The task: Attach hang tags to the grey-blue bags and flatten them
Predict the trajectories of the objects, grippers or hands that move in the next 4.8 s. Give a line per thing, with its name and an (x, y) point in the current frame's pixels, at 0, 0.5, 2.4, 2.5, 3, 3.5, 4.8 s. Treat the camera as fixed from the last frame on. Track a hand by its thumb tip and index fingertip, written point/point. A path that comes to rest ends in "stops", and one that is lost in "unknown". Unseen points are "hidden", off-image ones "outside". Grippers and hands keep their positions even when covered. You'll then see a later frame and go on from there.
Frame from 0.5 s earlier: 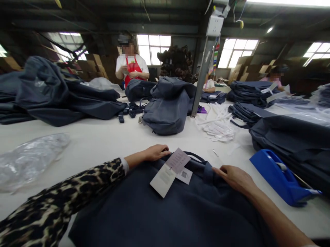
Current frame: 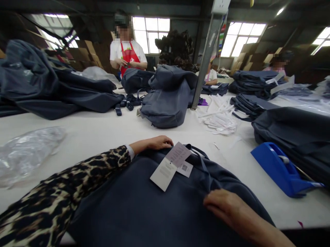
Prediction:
grey-blue bag: (168, 204) (165, 202) (165, 204) (164, 204) (171, 206) (170, 215) (185, 176)
bunch of paper hang tags: (172, 165) (172, 165) (158, 185) (161, 177) (167, 165) (163, 168) outside
left hand: (172, 148)/(174, 149) (173, 150)/(172, 150) (154, 174)/(151, 173) (159, 173)/(163, 172) (165, 163)/(164, 160) (158, 167)/(159, 164) (145, 212)/(155, 200)
right hand: (211, 201)/(208, 205) (222, 180)/(224, 171) (248, 212)/(241, 200) (243, 202)/(240, 196) (228, 190)/(233, 189) (235, 204)/(229, 200) (234, 222)/(221, 203)

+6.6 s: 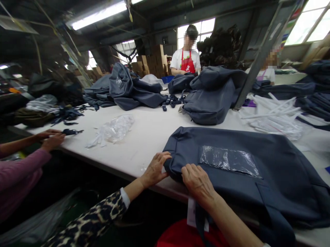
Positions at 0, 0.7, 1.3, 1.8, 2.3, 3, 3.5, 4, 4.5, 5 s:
grey-blue bag: (235, 167) (227, 164) (227, 167) (229, 164) (225, 166) (231, 166) (235, 167) (236, 168) (232, 167) (220, 163)
left hand: (172, 169)/(174, 159) (184, 179)/(197, 174) (190, 177)/(200, 176) (223, 192)/(263, 195) (309, 216)/(309, 207) (310, 207)/(304, 207) (312, 205)/(304, 208) (316, 207)/(310, 209) (311, 201)/(323, 202) (301, 219)/(306, 226)
right hand: (188, 170)/(186, 175) (311, 223)/(306, 210) (306, 211)/(299, 209) (314, 214)/(306, 212) (311, 209)/(308, 208) outside/(329, 194) outside/(328, 197) outside outside (307, 215)/(304, 200)

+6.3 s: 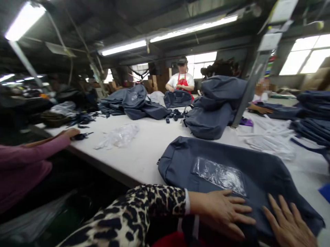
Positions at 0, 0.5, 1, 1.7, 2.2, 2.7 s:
grey-blue bag: (227, 180) (217, 175) (220, 179) (217, 176) (215, 174) (215, 171)
left hand: (241, 236)/(252, 219) (192, 195)/(195, 182) (179, 191)/(184, 180) (192, 187)/(201, 189) (203, 193)/(206, 189) (205, 173)/(207, 175)

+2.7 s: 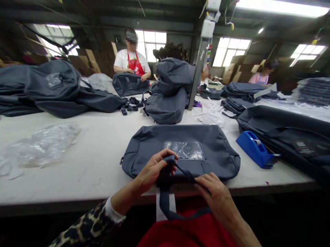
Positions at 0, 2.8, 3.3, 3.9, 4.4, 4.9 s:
grey-blue bag: (181, 151) (245, 173) (245, 173) (181, 153) (185, 153) (185, 153)

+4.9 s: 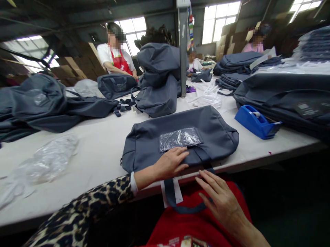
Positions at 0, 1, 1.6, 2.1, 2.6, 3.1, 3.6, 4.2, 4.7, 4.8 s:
grey-blue bag: (180, 141) (184, 122) (196, 163) (190, 149) (189, 146) (187, 147) stops
bunch of paper hang tags: (171, 192) (153, 161) (162, 140) (161, 141) (161, 142) (161, 140) (160, 134) (158, 134) (159, 137) (160, 137)
left hand: (187, 165)/(191, 153) (172, 114)/(180, 110) (173, 121)/(178, 117) (161, 132)/(160, 132) (161, 143)/(161, 130) (159, 141)/(158, 132) (154, 133)/(156, 134) (155, 129)/(161, 135) (157, 134)/(158, 136) (157, 134)/(158, 135)
right hand: (203, 190)/(196, 178) (207, 176)/(193, 166) (193, 162)/(188, 155) (181, 148)/(176, 143) (179, 144)/(173, 138) (168, 144)/(170, 137) (169, 132)/(172, 137) (159, 133)/(160, 135) (165, 132)/(167, 132) (165, 132)/(168, 131)

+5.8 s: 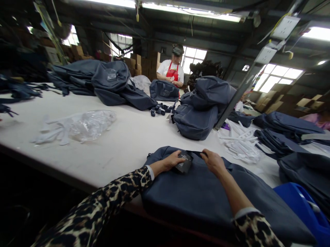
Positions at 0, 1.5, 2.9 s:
grey-blue bag: (217, 198) (210, 191) (206, 189)
bunch of paper hang tags: (184, 163) (188, 159) (180, 157)
left hand: (188, 160)/(187, 156) (194, 151)/(191, 152) (197, 181)/(203, 172)
right hand: (201, 154)/(200, 156) (198, 138)/(198, 140) (242, 205)/(245, 192)

